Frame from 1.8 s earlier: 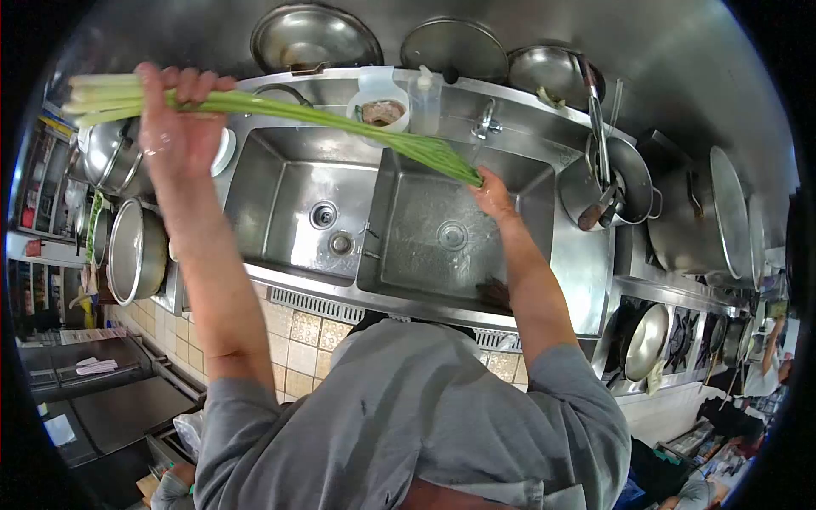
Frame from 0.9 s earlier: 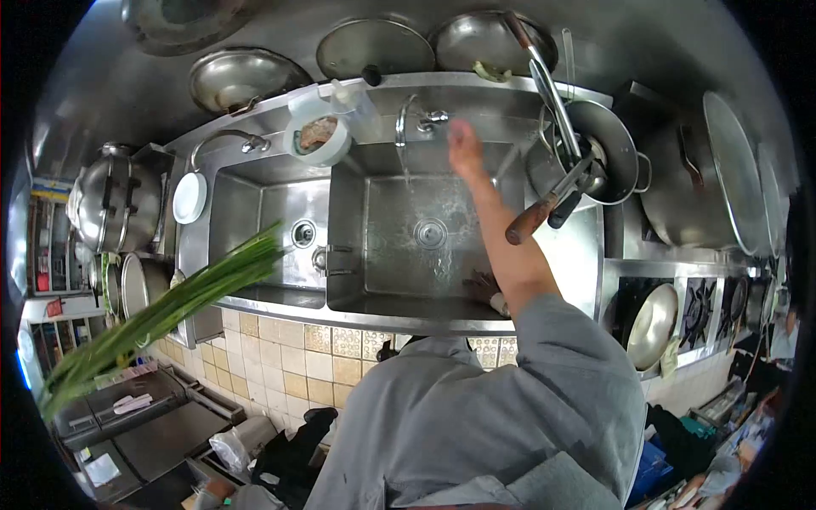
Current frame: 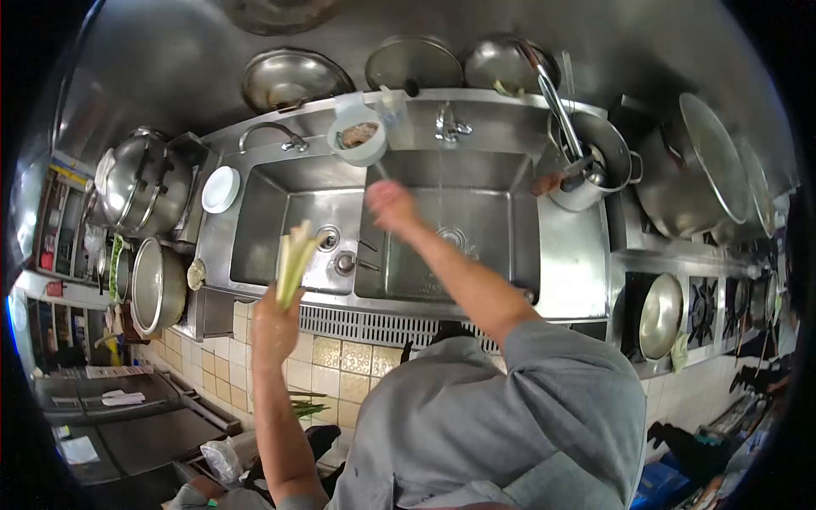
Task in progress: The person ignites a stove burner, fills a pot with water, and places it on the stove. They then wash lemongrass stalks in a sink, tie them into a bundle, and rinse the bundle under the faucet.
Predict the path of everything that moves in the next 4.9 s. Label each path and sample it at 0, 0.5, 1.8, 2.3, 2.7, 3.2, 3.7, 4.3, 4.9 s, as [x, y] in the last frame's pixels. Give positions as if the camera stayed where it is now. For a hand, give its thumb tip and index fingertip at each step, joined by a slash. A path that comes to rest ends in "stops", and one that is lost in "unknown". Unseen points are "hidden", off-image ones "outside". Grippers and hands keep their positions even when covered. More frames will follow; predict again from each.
bunch of lemongrass stalks: [288, 283] [399, 206] [327, 253] [270, 299] [245, 338] [197, 371] [206, 391] [209, 377] [194, 403]
steel ladle with wooden handle: [571, 171] [571, 171] [571, 171] [577, 171] [573, 171] [502, 232] [639, 202] [589, 203] [490, 211]
left hand: [299, 288]/[285, 289] [404, 215]/[388, 220] [339, 256]/[332, 268] [285, 305]/[284, 320] [256, 328]/[259, 343] [192, 349]/[197, 355] [173, 366]/[183, 375] [173, 350]/[181, 361] [173, 380]/[183, 390]
right hand: [373, 196]/[374, 186] [462, 115]/[460, 128] [464, 121]/[463, 127] [575, 158]/[570, 158] [508, 259]/[513, 253] [513, 318]/[517, 316] [638, 266]/[650, 249] [598, 274]/[578, 274] [516, 297]/[491, 311]

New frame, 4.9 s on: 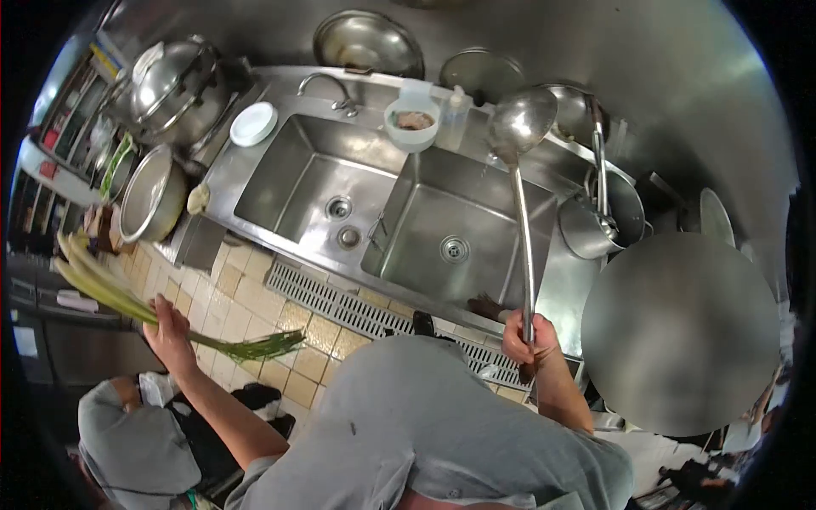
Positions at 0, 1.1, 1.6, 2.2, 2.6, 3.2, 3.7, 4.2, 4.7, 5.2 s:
bunch of lemongrass stalks: [172, 326] [134, 351] [101, 335] [110, 391] [130, 408] stops
steel ladle with wooden handle: [524, 229] [113, 256] [86, 299] [99, 387] [118, 399] [121, 416] [117, 423] [126, 418] [124, 423] [123, 428]
left hand: [157, 294]/[165, 308] [138, 344]/[146, 344] [104, 331]/[110, 334] [109, 389]/[112, 387] [128, 409]/[130, 408] stops
right hand: [536, 307]/[512, 314] [115, 315]/[112, 294] [89, 323]/[84, 315] [86, 366]/[85, 368] [97, 374]/[98, 375] [97, 396]/[98, 395] [93, 397]/[95, 396] [99, 396]/[101, 397] stops

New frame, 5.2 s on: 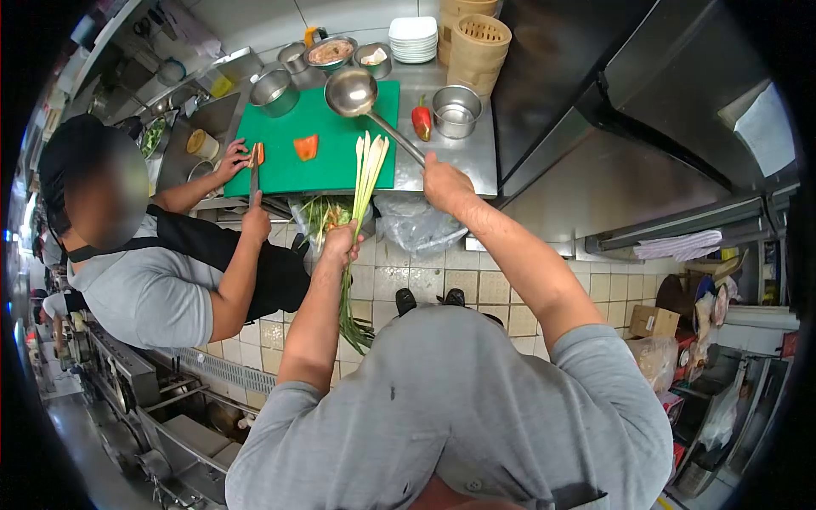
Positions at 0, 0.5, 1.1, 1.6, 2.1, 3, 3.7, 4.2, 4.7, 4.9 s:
bunch of lemongrass stalks: [356, 227] [344, 219] [344, 219] [345, 219] [360, 216] [365, 211] [355, 221] [353, 221] [351, 211] [352, 210]
steel ladle with wooden handle: [402, 140] [419, 162] [407, 154] [398, 162] [396, 166] [369, 154] [396, 147] [399, 175] [414, 135] [413, 157]
right hand: [437, 178]/[436, 170] [447, 190]/[452, 183] [433, 181]/[441, 176] [426, 170]/[428, 165] [408, 195]/[411, 187] [364, 176]/[367, 171] [428, 177]/[433, 176] [436, 194]/[436, 186] [448, 180]/[448, 174] [446, 184]/[447, 181]

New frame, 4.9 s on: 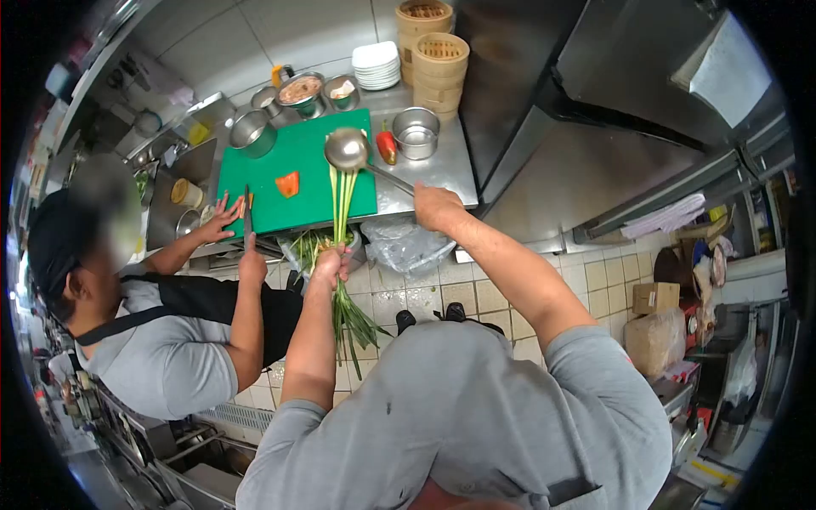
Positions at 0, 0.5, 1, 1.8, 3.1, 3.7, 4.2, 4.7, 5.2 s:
bunch of lemongrass stalks: [340, 240] [342, 237] [341, 225] [344, 224] [377, 442] outside outside outside outside
steel ladle with wooden handle: [391, 180] [391, 213] [363, 196] [379, 190] [473, 265] [306, 439] [199, 471] [167, 509] outside
left hand: [343, 238]/[348, 248] [346, 235]/[350, 244] [346, 226]/[350, 237] [349, 218]/[352, 230] [393, 458]/[400, 460] outside outside outside outside
right hand: [426, 200]/[428, 198] [432, 223]/[431, 218] [412, 214]/[413, 210] [425, 216]/[425, 212] [489, 288]/[500, 282] [319, 440]/[319, 432] [208, 478]/[212, 474] outside outside

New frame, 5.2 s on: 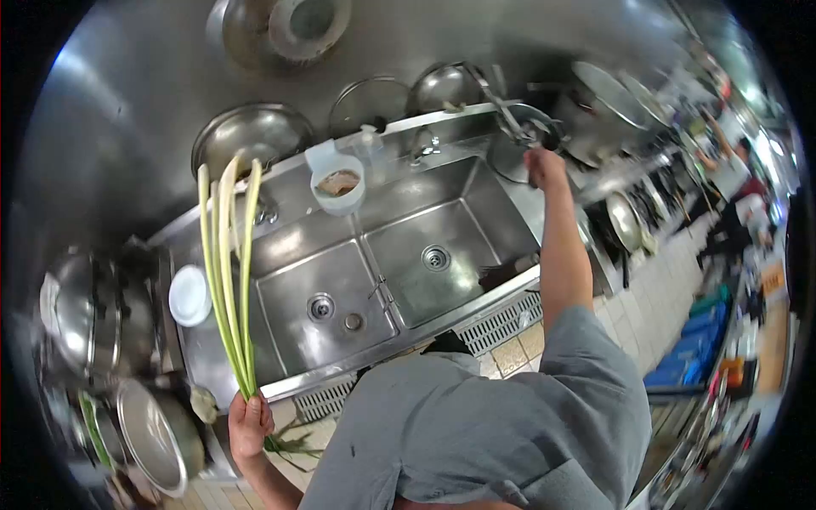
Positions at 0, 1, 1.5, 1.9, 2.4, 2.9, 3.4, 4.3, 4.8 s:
bunch of lemongrass stalks: [236, 342] [440, 239] [445, 243] [481, 252] [484, 215] [477, 215] [477, 218] [339, 179] [380, 174]
steel ladle with wooden handle: [535, 150] [516, 141] stops
left hand: [254, 391]/[261, 400] [447, 261]/[449, 271] [415, 336]/[404, 333] [430, 247]/[429, 249] [455, 179]/[428, 164] [440, 155]/[436, 152] [438, 170]/[432, 167] [225, 147]/[237, 149] [272, 130]/[291, 132]
right hand: [537, 148]/[532, 151] [431, 166]/[425, 174] [459, 137]/[463, 145] [482, 166]/[483, 165] [444, 193]/[439, 187] [436, 187]/[434, 193] [430, 194]/[427, 193] [429, 182]/[425, 178] [424, 204]/[419, 198]

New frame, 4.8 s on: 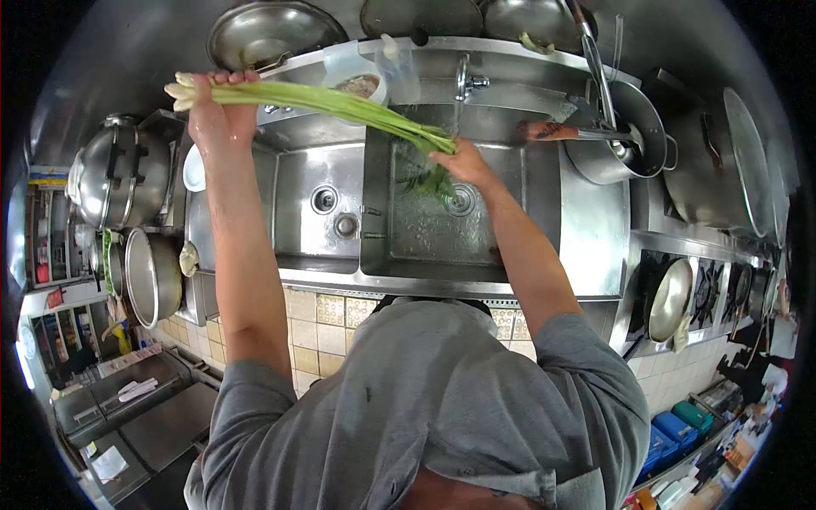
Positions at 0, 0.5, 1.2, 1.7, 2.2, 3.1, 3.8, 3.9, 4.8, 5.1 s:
bunch of lemongrass stalks: [357, 111] [419, 124] [400, 128] [399, 121] [370, 102] [362, 113] [400, 124] [403, 122] [476, 215] [436, 197]
left hand: [194, 75]/[211, 76] [269, 68]/[285, 63] [291, 54]/[297, 49] [275, 55]/[283, 50] [208, 59]/[216, 53] [187, 103]/[196, 101] [303, 68]/[312, 60] [305, 67]/[315, 64] [467, 120]/[466, 122] [357, 100]/[354, 104]
right hand: [433, 153]/[437, 140] [495, 170]/[500, 155] [461, 136]/[459, 127] [454, 142]/[456, 132] [458, 154]/[461, 147] [467, 146]/[475, 136] [445, 151]/[448, 145] [462, 162]/[466, 153] [487, 141]/[484, 142] [469, 87]/[462, 86]

